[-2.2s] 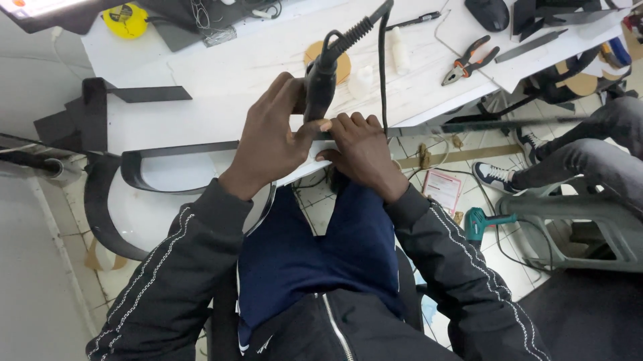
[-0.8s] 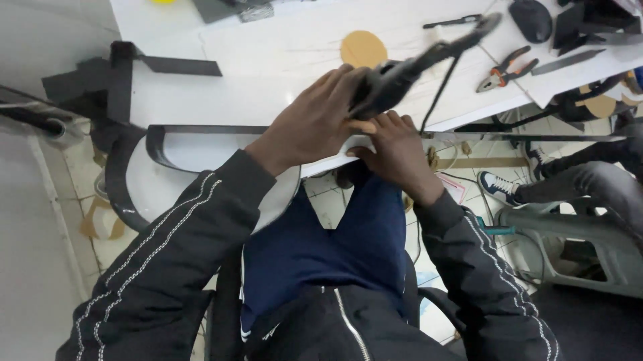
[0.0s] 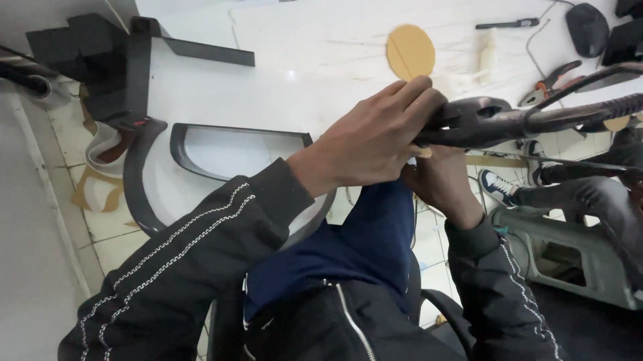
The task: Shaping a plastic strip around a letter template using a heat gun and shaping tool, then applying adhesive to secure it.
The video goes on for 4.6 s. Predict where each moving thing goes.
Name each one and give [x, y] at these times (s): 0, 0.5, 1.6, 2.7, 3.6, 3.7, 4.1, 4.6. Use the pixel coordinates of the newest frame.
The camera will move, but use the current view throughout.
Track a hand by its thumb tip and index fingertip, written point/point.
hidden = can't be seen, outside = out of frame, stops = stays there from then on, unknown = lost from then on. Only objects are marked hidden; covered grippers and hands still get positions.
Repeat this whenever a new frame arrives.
black corded flat iron: [472, 122] [470, 122] [477, 122] [447, 118] [437, 118] stops
long black plastic strip: [477, 153] [483, 152] [481, 172] [486, 163] [478, 154] [478, 158] [478, 173] [480, 165]
left hand: [414, 142]/[437, 117] [420, 150]/[434, 114] [411, 142]/[441, 112] [413, 158]/[435, 126] [415, 156]/[429, 124] [417, 157]/[431, 125] [413, 156]/[431, 125] [421, 158]/[438, 128]

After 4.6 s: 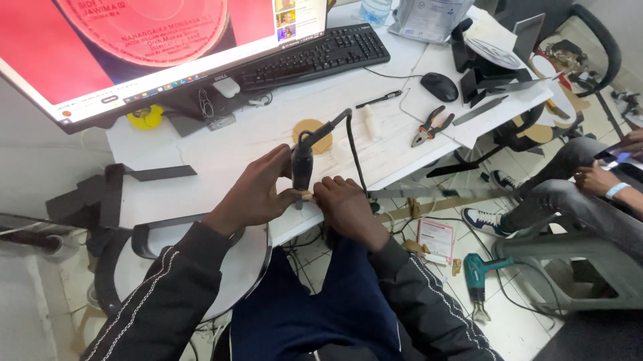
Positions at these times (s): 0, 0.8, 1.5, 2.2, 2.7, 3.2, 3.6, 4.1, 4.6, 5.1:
black corded flat iron: [301, 166] [301, 166] [309, 165] [325, 174] [324, 178] [323, 180] [323, 179] [314, 172] [305, 166] [303, 166]
long black plastic strip: [387, 194] [377, 188] [378, 186] [387, 170] [366, 167] [370, 164] [390, 176] [392, 182] [384, 181] [389, 191]
left hand: [304, 194]/[304, 170] [305, 194]/[306, 169] [307, 191]/[301, 172] [274, 206]/[282, 203] [273, 221]/[290, 203] [275, 211]/[288, 199] [303, 210]/[303, 191] [299, 207]/[303, 189] [287, 209]/[300, 183] [285, 205]/[314, 189]
right hand: [316, 198]/[317, 197] [295, 213]/[301, 158] [290, 188]/[300, 161] [310, 203]/[310, 173] [305, 204]/[311, 164] [301, 204]/[306, 168] [300, 199]/[306, 200] [291, 191]/[295, 178] [280, 181]/[284, 175] [284, 185]/[287, 177]

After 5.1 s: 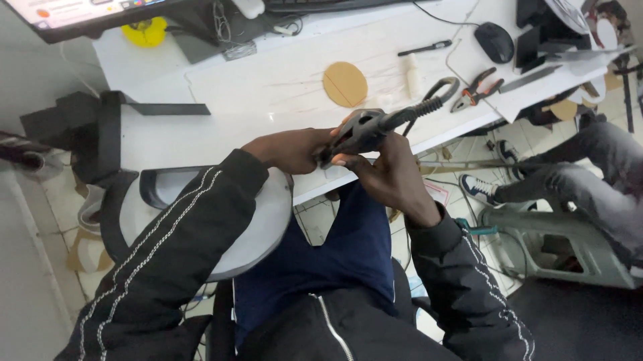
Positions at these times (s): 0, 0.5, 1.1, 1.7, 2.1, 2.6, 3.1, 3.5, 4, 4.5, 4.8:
black corded flat iron: [357, 133] [357, 134] [357, 133] [357, 131] [358, 131] [360, 133] [358, 134] [360, 133] [360, 132] [356, 107] [353, 93]
white letter template with black edging: [191, 160] [191, 160] [191, 160] [191, 160] [191, 160] [191, 160] [191, 160] [191, 160] [196, 158] [203, 166] [200, 170]
long black plastic strip: [427, 164] [431, 177] [431, 159] [430, 161] [431, 167] [434, 167] [434, 178] [436, 174] [434, 162] [438, 135] [438, 123]
left hand: [310, 164]/[342, 149] [315, 162]/[349, 151] [319, 166]/[352, 150] [325, 167]/[357, 148] [322, 166]/[355, 148] [320, 167]/[353, 145] [322, 166]/[349, 152] [321, 163]/[351, 144] [328, 163]/[345, 142] [304, 150]/[311, 140] [300, 142]/[306, 129]
right hand: [330, 153]/[335, 143] [329, 155]/[335, 141] [331, 151]/[335, 139] [328, 148]/[335, 134] [331, 153]/[337, 137] [329, 149]/[334, 140] [333, 152]/[338, 144] [331, 156]/[340, 142] [336, 154]/[343, 141] [336, 137]/[346, 116] [331, 126]/[335, 103]

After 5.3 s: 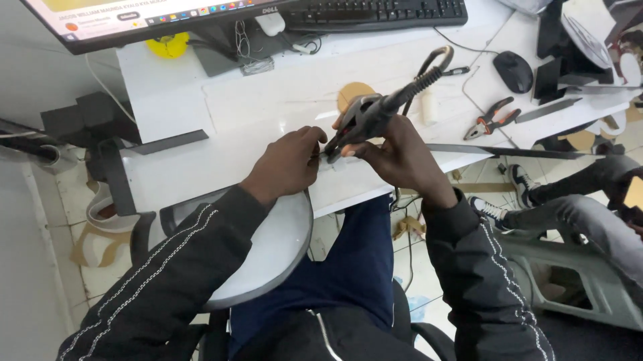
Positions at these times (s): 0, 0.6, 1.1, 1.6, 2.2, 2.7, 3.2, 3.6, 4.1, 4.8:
black corded flat iron: [360, 120] [362, 123] [370, 126] [377, 124] [371, 130] [375, 130] [363, 124] stops
white letter template with black edging: [206, 180] [215, 183] [211, 181] [198, 164] [189, 137] [196, 149] [206, 176] [214, 182] stops
long black plastic strip: [442, 147] [444, 148] [447, 149] [449, 137] [437, 119] [448, 129] [449, 145] [446, 147] [441, 145] [439, 145]
left hand: [313, 161]/[323, 143] [313, 162]/[324, 124] [311, 164]/[326, 134] [309, 166]/[326, 140] [306, 166]/[325, 138] [311, 164]/[319, 156] [318, 163]/[325, 147] [325, 167]/[328, 143] [318, 164]/[331, 142] [322, 161]/[331, 144]
right hand: [334, 151]/[338, 143] [338, 153]/[344, 134] [342, 153]/[345, 142] [348, 153]/[351, 139] [353, 150]/[358, 116] [346, 155]/[354, 115] [338, 155]/[343, 140] [345, 146]/[350, 135] [344, 145]/[351, 128] [350, 146]/[350, 122]

